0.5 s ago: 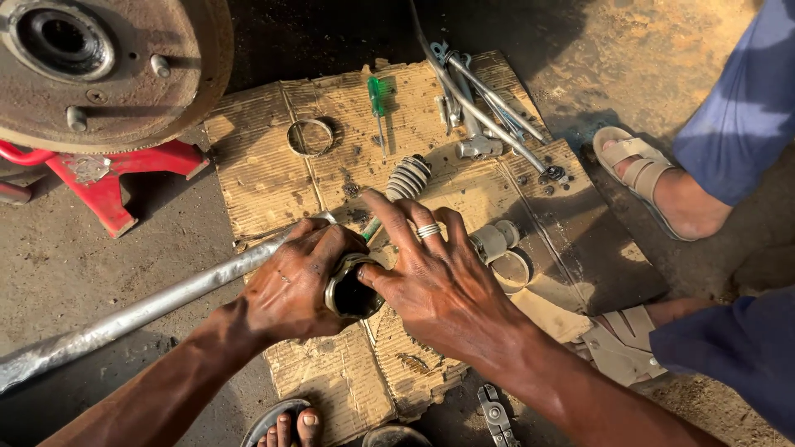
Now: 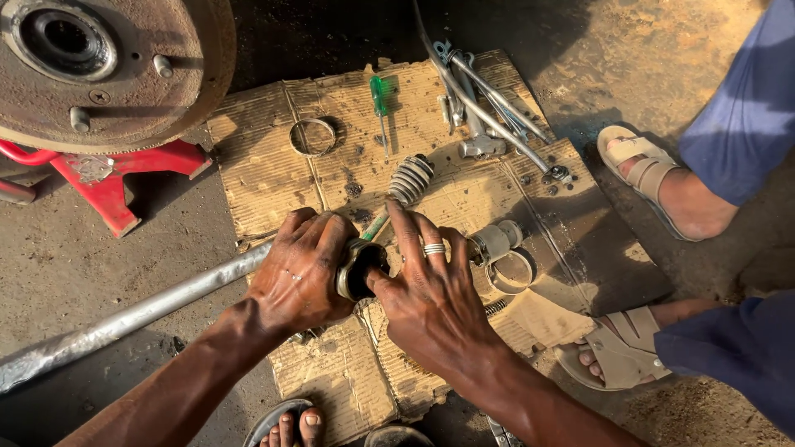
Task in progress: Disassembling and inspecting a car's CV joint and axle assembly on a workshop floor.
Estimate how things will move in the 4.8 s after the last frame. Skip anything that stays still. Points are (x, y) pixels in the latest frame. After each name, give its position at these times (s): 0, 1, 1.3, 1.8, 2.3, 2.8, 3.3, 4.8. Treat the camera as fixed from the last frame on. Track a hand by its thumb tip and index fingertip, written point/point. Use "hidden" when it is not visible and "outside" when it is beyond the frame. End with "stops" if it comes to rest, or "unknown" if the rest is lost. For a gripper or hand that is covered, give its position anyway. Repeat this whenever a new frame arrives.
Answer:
metal CV joint housing: (360, 269) (356, 274) (348, 272) (366, 275) (376, 274) (348, 250) (360, 259) (343, 267)
left hand: (357, 287)/(350, 235) (354, 293)/(351, 247) (355, 293)/(349, 243) (364, 284)/(353, 241) (372, 269)/(364, 239) (350, 275)/(342, 223) (360, 303)/(352, 268) (347, 270)/(335, 233)
right hand: (392, 284)/(387, 285) (437, 312)/(375, 289) (425, 298)/(369, 294) (431, 324)/(381, 284) (366, 339)/(365, 293) (410, 356)/(402, 267) (415, 337)/(380, 248) (385, 375)/(381, 261)

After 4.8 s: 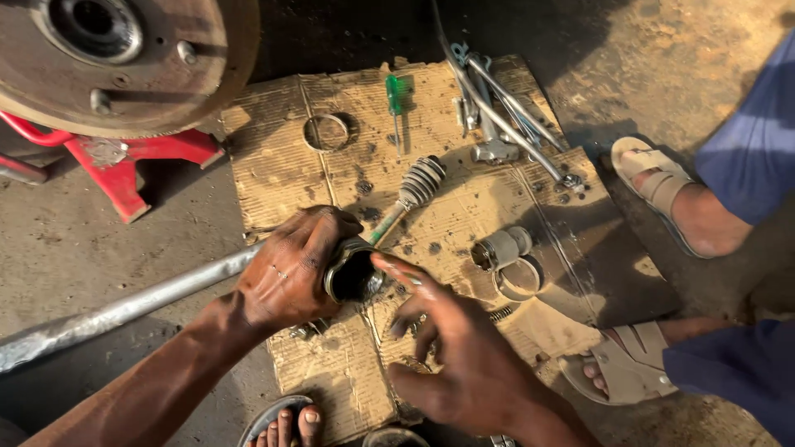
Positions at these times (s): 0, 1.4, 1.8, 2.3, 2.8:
metal CV joint housing: (353, 272) (361, 279) (364, 276) (372, 265) (372, 266)
left hand: (357, 275)/(346, 237) (366, 296)/(356, 255) (361, 316)/(359, 270) (373, 288)/(373, 250) (367, 314)/(361, 297)
right hand: (392, 383)/(392, 268) (409, 374)/(387, 286) (416, 352)/(401, 285) (429, 365)/(413, 294) (439, 391)/(391, 356)

